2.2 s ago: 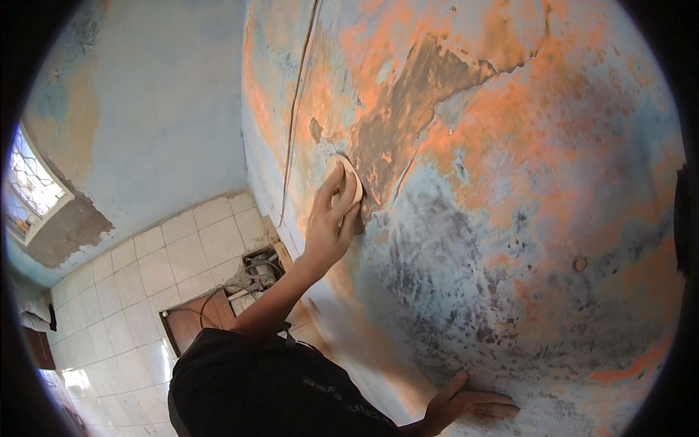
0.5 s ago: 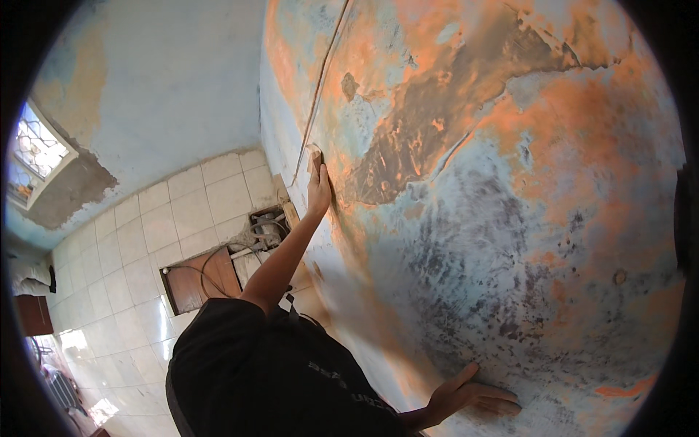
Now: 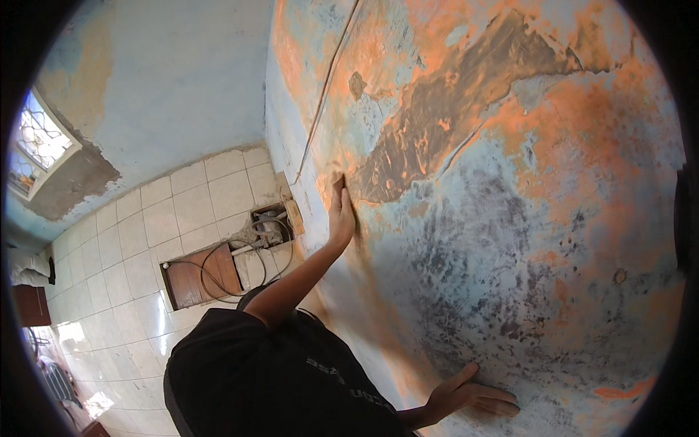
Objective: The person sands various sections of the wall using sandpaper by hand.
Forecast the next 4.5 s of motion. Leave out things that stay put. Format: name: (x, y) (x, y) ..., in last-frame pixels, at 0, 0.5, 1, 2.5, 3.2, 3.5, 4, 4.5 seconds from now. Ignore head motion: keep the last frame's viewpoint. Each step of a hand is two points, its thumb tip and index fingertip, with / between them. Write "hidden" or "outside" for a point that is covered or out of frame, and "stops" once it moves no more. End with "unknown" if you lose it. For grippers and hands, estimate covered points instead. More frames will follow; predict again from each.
folded tan sandpaper: (337, 182) (337, 175) (327, 152) (337, 147) (451, 344) (422, 255) (431, 272) (461, 347)
left hand: (348, 195)/(343, 182) (349, 187)/(346, 171) (344, 167)/(339, 157) (353, 172)/(352, 150) (426, 354)/(452, 351) (419, 277)/(436, 252) (421, 292)/(443, 272) (422, 354)/(451, 349)

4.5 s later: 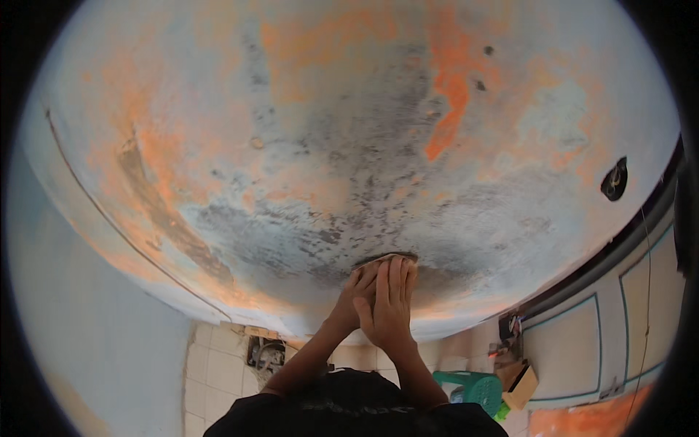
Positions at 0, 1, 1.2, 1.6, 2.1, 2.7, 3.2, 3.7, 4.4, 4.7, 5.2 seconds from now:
folded tan sandpaper: (388, 264) (457, 251) (459, 249) (473, 257) (502, 255) (517, 275) (547, 268) (564, 272) (556, 273) (556, 257) (615, 226)
left hand: (387, 298)/(392, 271) (250, 271)/(224, 255) (254, 275)/(231, 257) (254, 277)/(233, 261) (252, 276)/(227, 261) (293, 269)/(256, 259) (341, 267)/(295, 262) (362, 267)/(311, 260) (358, 268)/(318, 259) (363, 272)/(322, 258) (376, 267)/(339, 256)
right hand: (354, 301)/(384, 265) (447, 258)/(487, 238) (451, 252)/(492, 235) (446, 252)/(483, 240) (502, 253)/(535, 238) (500, 272)/(532, 271) (536, 269)/(558, 263) (565, 269)/(575, 270) (558, 268)/(570, 265) (526, 262)/(555, 243) (603, 225)/(619, 211)

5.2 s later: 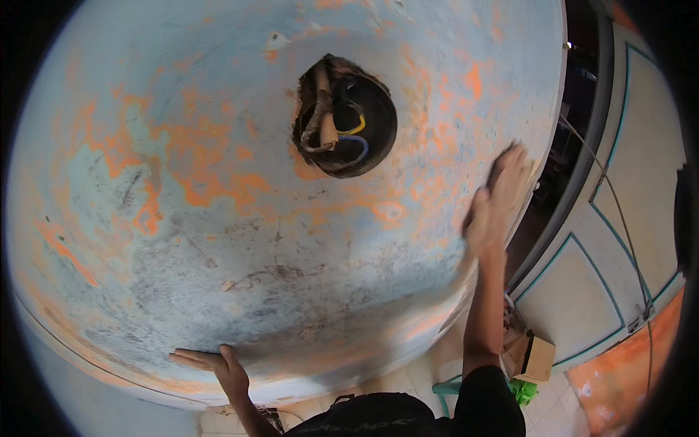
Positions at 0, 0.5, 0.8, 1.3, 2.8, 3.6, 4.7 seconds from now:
folded tan sandpaper: (511, 175) (523, 156) (392, 283) (410, 297) (452, 283) (456, 283) (366, 266)
left hand: (221, 345)/(203, 340) (226, 346)/(212, 339) (224, 346)/(205, 340) (231, 347)/(203, 340) (237, 349)/(181, 350) (244, 351)/(184, 351) (248, 353)/(190, 354)
right hand: (481, 189)/(511, 146) (493, 168)/(510, 130) (375, 298)/(362, 283) (385, 310)/(393, 294) (435, 287)/(457, 267) (448, 281)/(475, 266) (338, 298)/(332, 273)

